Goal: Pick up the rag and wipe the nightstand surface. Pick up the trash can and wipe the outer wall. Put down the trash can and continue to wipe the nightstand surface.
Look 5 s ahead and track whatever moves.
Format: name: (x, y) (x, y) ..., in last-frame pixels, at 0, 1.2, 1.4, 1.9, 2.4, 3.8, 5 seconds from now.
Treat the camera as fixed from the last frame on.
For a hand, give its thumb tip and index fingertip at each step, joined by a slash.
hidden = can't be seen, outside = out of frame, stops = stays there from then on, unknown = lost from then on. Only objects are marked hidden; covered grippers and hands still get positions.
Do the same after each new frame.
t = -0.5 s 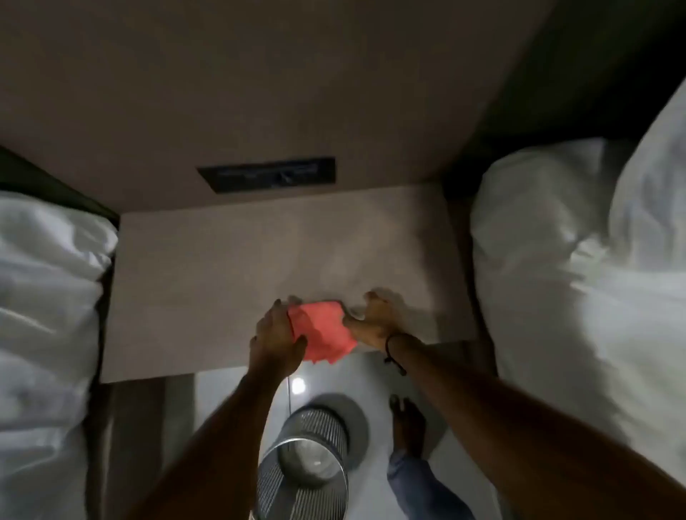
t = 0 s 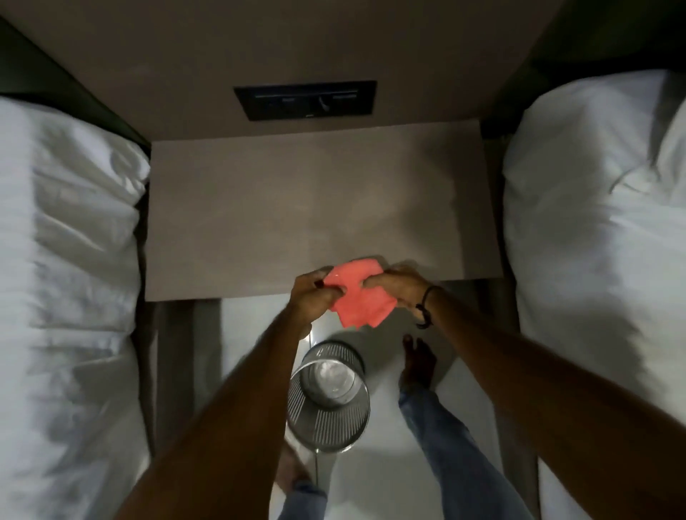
pink-red rag: (360, 293) (400, 415) (376, 413) (340, 396) (343, 398) (334, 426) (384, 401)
perforated metal trash can: (329, 398) (343, 397) (347, 403) (349, 396) (353, 425) (335, 433) (322, 400)
left hand: (339, 298)/(339, 278) (342, 410)/(342, 397) (331, 416)/(332, 401) (305, 397)/(335, 389) (313, 406)/(338, 403) (296, 394)/(332, 397) (361, 404)/(365, 409)
right hand: (362, 287)/(363, 284) (404, 415)/(402, 401) (376, 418)/(379, 401) (332, 424)/(339, 391) (340, 419)/(341, 390) (327, 453)/(332, 419) (394, 379)/(382, 378)

